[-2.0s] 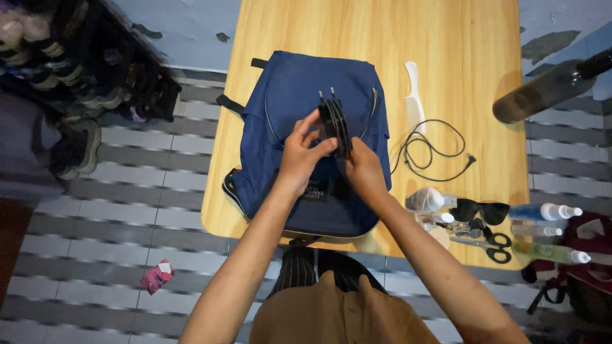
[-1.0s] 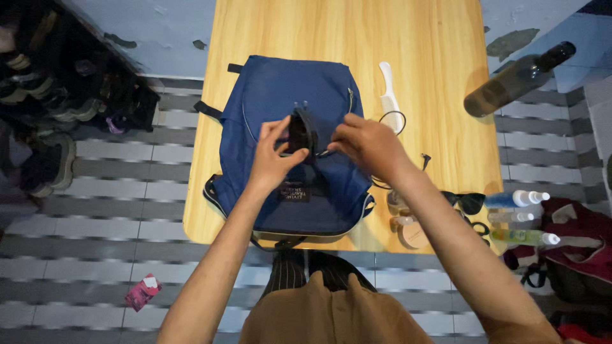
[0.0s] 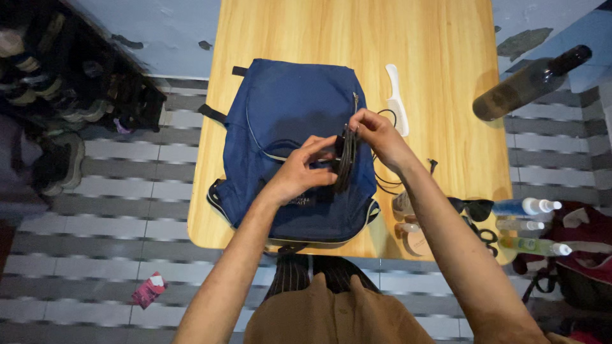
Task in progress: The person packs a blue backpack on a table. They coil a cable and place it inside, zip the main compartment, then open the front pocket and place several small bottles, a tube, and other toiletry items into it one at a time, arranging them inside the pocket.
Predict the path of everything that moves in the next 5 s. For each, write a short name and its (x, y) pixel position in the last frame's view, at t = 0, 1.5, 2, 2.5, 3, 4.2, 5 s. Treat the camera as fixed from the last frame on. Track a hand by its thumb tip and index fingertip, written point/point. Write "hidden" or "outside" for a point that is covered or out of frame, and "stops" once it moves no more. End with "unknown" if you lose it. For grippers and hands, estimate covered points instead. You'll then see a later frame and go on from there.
black charger with cable: (344, 158) (327, 130) (334, 158) (334, 170) (336, 173) (305, 128) (309, 140)
left hand: (335, 181)/(339, 140) (332, 148)/(320, 108) (329, 180)/(337, 138) (318, 190)/(334, 153) (318, 192)/(335, 160) (312, 150)/(293, 116) (315, 154)/(297, 126)
right hand: (352, 127)/(353, 131) (352, 146)/(357, 139) (362, 143)/(361, 138) (355, 151)/(357, 143) (359, 157)/(354, 151) (351, 175)/(352, 157) (320, 182)/(326, 178)

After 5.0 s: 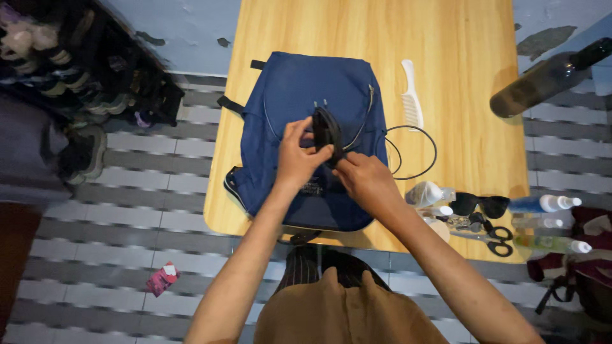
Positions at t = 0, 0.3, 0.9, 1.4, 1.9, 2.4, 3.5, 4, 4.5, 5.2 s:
black charger with cable: (326, 133) (337, 148) (348, 159) (348, 163) (322, 127) (309, 132) (347, 166) (327, 133) (311, 132) (341, 149)
left hand: (331, 147)/(314, 119) (339, 162)/(329, 129) (336, 181)/(345, 140) (335, 184)/(344, 143) (323, 143)/(312, 113) (314, 148)/(300, 112) (331, 188)/(343, 147) (327, 150)/(312, 118) (316, 148)/(295, 119) (338, 171)/(329, 131)
right hand: (336, 174)/(341, 171) (349, 174)/(355, 166) (368, 131)/(369, 126) (359, 129)/(358, 134) (339, 166)/(335, 157) (339, 195)/(341, 191) (364, 134)/(359, 134) (338, 173)/(338, 170) (348, 175)/(354, 165) (359, 152)/(362, 141)

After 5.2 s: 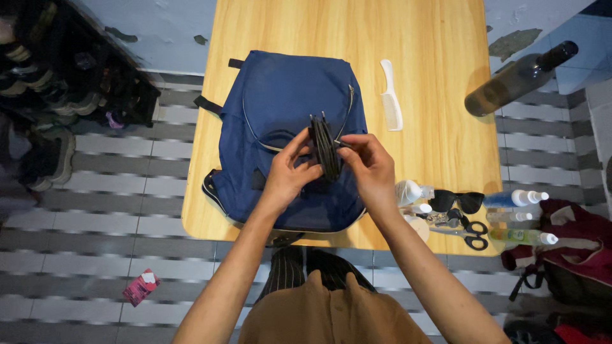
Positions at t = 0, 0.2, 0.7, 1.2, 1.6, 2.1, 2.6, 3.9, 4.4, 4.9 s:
black charger with cable: (324, 148) (327, 148) (329, 151) (325, 160) (333, 170) (336, 176) (334, 186) (329, 199) (338, 187) (335, 185)
blue backpack: (291, 140) (291, 140) (291, 140) (291, 140) (291, 140) (291, 140) (291, 140) (293, 157) (293, 151) (293, 150)
left hand: (321, 170)/(312, 130) (325, 170)/(312, 127) (328, 174)/(315, 130) (334, 175)/(328, 146) (333, 180)/(326, 154) (336, 192)/(324, 162) (326, 214)/(311, 172) (286, 165)/(282, 163) (286, 164)/(282, 161) (287, 171)/(283, 166)
right hand: (342, 150)/(344, 140) (345, 149)/(344, 142) (347, 149)/(348, 149) (328, 165)/(337, 147) (331, 173)/(338, 158) (331, 186)/(344, 157) (333, 185)/(345, 168) (335, 187)/(361, 192) (334, 214)/(361, 199) (335, 186)/(342, 177)

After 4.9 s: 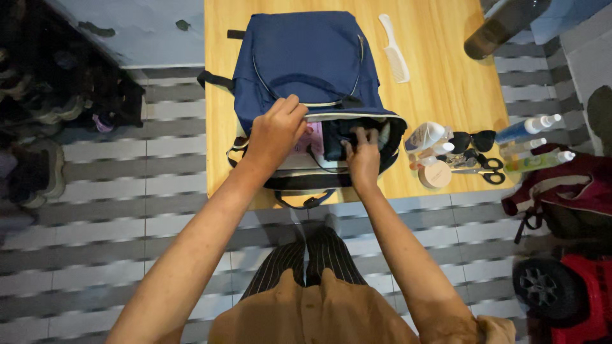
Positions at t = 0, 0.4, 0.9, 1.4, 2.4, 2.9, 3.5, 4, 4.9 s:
left hand: (305, 123)/(301, 117) (303, 118)/(300, 114) (305, 120)/(301, 114) (305, 122)/(302, 116) (296, 186)/(301, 167) (305, 190)/(298, 167) (338, 153)/(335, 151) (417, 131)/(417, 129) (446, 116)/(448, 113)
right hand: (346, 143)/(352, 132) (327, 181)/(330, 172) (329, 146)/(334, 147) (343, 159)/(343, 158) (377, 176)/(377, 148) (369, 177)/(359, 151) (402, 172)/(400, 163) (466, 164)/(464, 157) (455, 160)/(459, 136)

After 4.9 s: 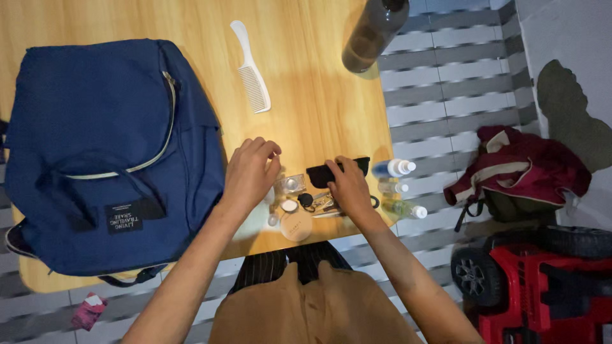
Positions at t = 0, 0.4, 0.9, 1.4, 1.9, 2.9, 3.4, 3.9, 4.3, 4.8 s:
blue backpack: (113, 158) (113, 158) (113, 158) (113, 158) (113, 158) (113, 158) (104, 169) (109, 167) (105, 167) (140, 146)
white comb: (250, 67) (250, 67) (250, 67) (250, 67) (269, 90) (196, 179) (148, 229) (154, 195) hidden hidden
black sunglasses: (338, 171) (339, 162) (344, 160) stops
left hand: (275, 160)/(277, 155) (269, 160)/(271, 155) (256, 157)/(257, 152) (228, 159)/(228, 155) (230, 160)/(230, 155) (104, 254)/(103, 224) (42, 222)/(18, 206) (52, 221)/(24, 206) (49, 225)/(28, 208) (123, 255)/(122, 232)
right hand: (330, 186)/(329, 161) (334, 180)/(333, 163) (324, 170)/(323, 159) (263, 127)/(255, 101) (279, 130)/(282, 105) (234, 202)/(224, 189) (185, 238)/(178, 231) (171, 225)/(162, 210) (161, 209)/(155, 192) (180, 246)/(169, 236)

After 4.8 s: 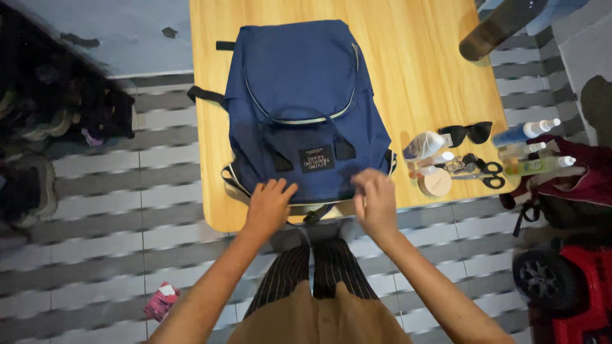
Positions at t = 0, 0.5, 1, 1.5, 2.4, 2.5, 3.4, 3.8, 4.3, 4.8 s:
blue backpack: (304, 113) (303, 112) (300, 127) (293, 131) (306, 122) (307, 120) (314, 115) (315, 115) (316, 108) (312, 109)
left hand: (289, 205)/(295, 183) (310, 155)/(293, 119) (345, 130)/(337, 115) (338, 118)/(330, 88) (226, 151)/(209, 143) (231, 157)/(221, 157) (245, 188)/(238, 195) (239, 187)/(238, 188) (249, 207)/(254, 194) (249, 196)/(252, 192)
right hand: (359, 193)/(357, 180) (324, 151)/(364, 118) (376, 136)/(383, 120) (371, 113)/(371, 85) (325, 124)/(325, 102) (318, 138)/(318, 116) (286, 211)/(271, 173) (278, 212)/(271, 179) (248, 216)/(254, 200) (259, 199)/(262, 202)

